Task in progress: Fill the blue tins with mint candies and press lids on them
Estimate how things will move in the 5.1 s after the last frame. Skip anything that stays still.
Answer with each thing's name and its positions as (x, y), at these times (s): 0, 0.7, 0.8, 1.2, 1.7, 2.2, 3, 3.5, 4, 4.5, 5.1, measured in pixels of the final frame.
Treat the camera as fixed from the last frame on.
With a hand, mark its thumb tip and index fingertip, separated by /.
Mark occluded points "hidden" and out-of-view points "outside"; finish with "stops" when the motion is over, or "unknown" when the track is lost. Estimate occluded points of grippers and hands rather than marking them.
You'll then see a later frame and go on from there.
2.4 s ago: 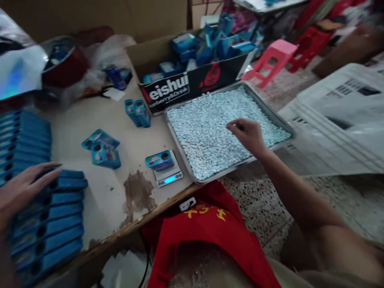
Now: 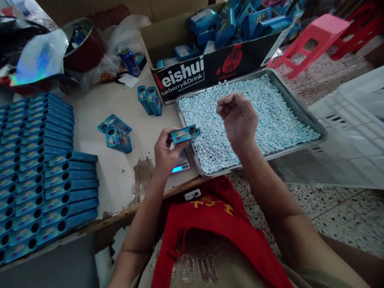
blue mint tin: (185, 134) (171, 154) (171, 154) (171, 154) (171, 155) (188, 142) (173, 153) (172, 156) (172, 156) (172, 156) (187, 128)
handful of mint candies: (231, 109) (227, 134) (227, 137) (224, 132) (213, 129) (204, 128) hidden hidden hidden hidden hidden
left hand: (190, 141)/(179, 132) (159, 165)/(149, 152) (148, 166)/(138, 156) (160, 168)/(148, 153) (176, 161)/(163, 147) (196, 147)/(188, 137) (177, 158)/(169, 150) (144, 165)/(134, 157) (152, 163)/(146, 158) (170, 167)/(154, 150) (194, 134)/(205, 133)
right hand: (228, 98)/(218, 109) (210, 139)/(211, 143) (218, 133)/(211, 140) (219, 119)/(215, 128) (208, 114)/(212, 124) (209, 94)/(205, 117) (207, 118)/(212, 130) (207, 146)/(205, 142) (216, 148)/(219, 147) (202, 141)/(204, 140) (207, 122)/(206, 131)

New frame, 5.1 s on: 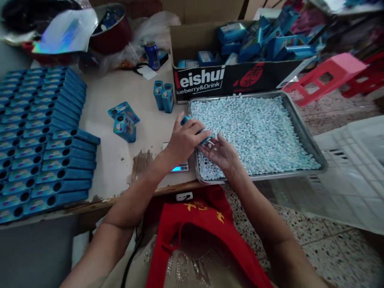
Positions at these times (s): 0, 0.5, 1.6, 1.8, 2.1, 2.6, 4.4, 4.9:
blue mint tin: (196, 130) (172, 145) (169, 155) (169, 155) (169, 155) (183, 152) (61, 131) (76, 139)
blue mint tin: (125, 128) (125, 128) (125, 128) (125, 128) (125, 128) (125, 128) (125, 128) (137, 136)
left hand: (201, 137)/(212, 139) (178, 151)/(168, 139) (143, 164)/(129, 148) (144, 165)/(136, 151) (150, 166)/(143, 152) (177, 154)/(186, 147) (76, 131)/(79, 123) (87, 136)/(86, 125)
right hand: (215, 128)/(212, 137) (212, 142)/(212, 135) (182, 143)/(186, 146) (178, 145)/(183, 147) (177, 141)/(183, 144) (203, 142)/(201, 141) (139, 135)/(128, 129) (146, 135)/(147, 135)

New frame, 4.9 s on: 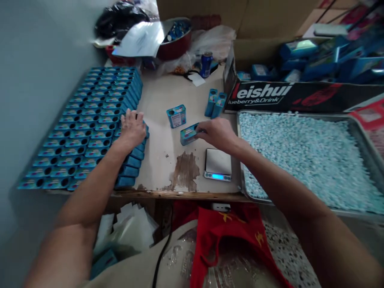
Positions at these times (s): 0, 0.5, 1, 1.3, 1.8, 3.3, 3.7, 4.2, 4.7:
blue mint tin: (190, 134) (225, 150) (227, 153) (227, 153) (226, 153) (257, 149) (227, 151) (226, 154) (226, 154)
handful of mint candies: hidden hidden hidden (292, 163) (287, 157) (257, 153) (260, 154) hidden hidden
left hand: (144, 125)/(143, 116) (149, 120)/(143, 109) (173, 141)/(173, 128) (186, 154)/(190, 140) (219, 163)/(218, 141) (241, 144)/(254, 142) (227, 155)/(218, 143) (197, 158)/(189, 144) (183, 158)/(177, 149)
right hand: (199, 134)/(198, 134) (238, 154)/(238, 148) (265, 173)/(262, 165) (281, 153)/(281, 158) (285, 145)/(279, 153) (266, 145)/(263, 148) (261, 152)/(260, 146) (267, 159)/(268, 158) (254, 163)/(255, 161)

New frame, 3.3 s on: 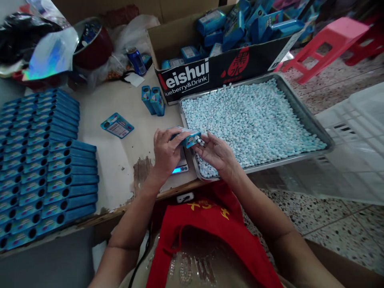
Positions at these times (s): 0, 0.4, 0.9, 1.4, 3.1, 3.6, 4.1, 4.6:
blue mint tin: (191, 140) (168, 150) (168, 154) (168, 154) (87, 138) (74, 135) (74, 136) (73, 138)
blue mint tin: (117, 126) (117, 126) (117, 126) (117, 126) (126, 134) (170, 152) stops
left hand: (181, 139)/(191, 133) (171, 154)/(163, 144) (146, 166)/(138, 155) (131, 173)/(123, 165) (96, 139)/(85, 134) (88, 130)/(77, 137) (117, 132)/(101, 126) (140, 162)/(138, 149)
right hand: (206, 131)/(202, 135) (203, 139)/(200, 134) (210, 144)/(212, 142) (192, 154)/(197, 151) (117, 137)/(125, 136) (172, 159)/(175, 158) (208, 152)/(202, 137) (221, 133)/(223, 136)

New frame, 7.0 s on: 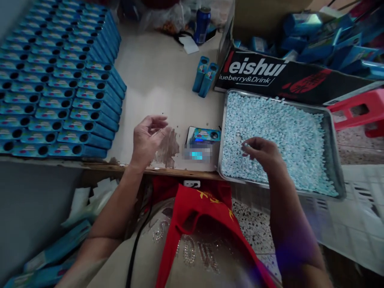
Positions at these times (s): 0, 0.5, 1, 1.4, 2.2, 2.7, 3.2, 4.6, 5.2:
blue mint tin: (206, 137) (206, 137) (206, 137) (206, 136) (230, 130) (208, 133) (204, 137) (211, 131) (115, 71)
left hand: (172, 129)/(167, 120) (186, 133)/(183, 121) (192, 148)/(191, 125) (199, 147)/(200, 127) (219, 131)/(227, 124) (209, 142)/(203, 126) (187, 141)/(178, 117) (198, 129)/(208, 121) (122, 68)/(120, 69)
right hand: (242, 148)/(244, 147) (267, 141)/(263, 146) (230, 150)/(232, 152) (233, 149)/(229, 149) (242, 136)/(238, 134) (233, 131)/(227, 131) (215, 127)/(209, 134) (242, 143)/(237, 141) (216, 92)/(212, 82)

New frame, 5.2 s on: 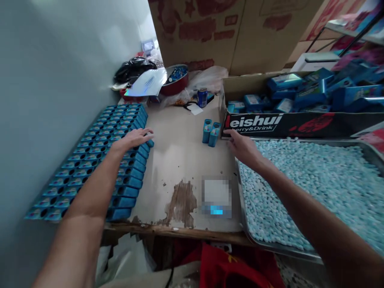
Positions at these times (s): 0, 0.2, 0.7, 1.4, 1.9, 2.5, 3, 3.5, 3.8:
blue mint tin: (148, 142) (143, 141) hidden hidden (145, 158) stops
blue mint tin: (214, 134) (215, 136) (219, 187) (221, 188) stops
handful of mint candies: hidden hidden hidden hidden (304, 200) (279, 191) (256, 173) (233, 177) hidden
left hand: (153, 136)/(151, 136) (147, 138)/(149, 140) (157, 145)/(156, 136) (182, 196)/(181, 184) (185, 188)/(187, 178) (198, 199)/(197, 176) (203, 194)/(201, 176) (195, 195)/(193, 177) (195, 194)/(192, 178)
right hand: (229, 144)/(223, 135) (220, 136)/(218, 132) (225, 187)/(226, 186) (254, 206)/(250, 188) (297, 189)/(301, 199) (280, 190)/(272, 190) (249, 160)/(252, 169) (223, 172)/(220, 170) (222, 179)/(222, 176)

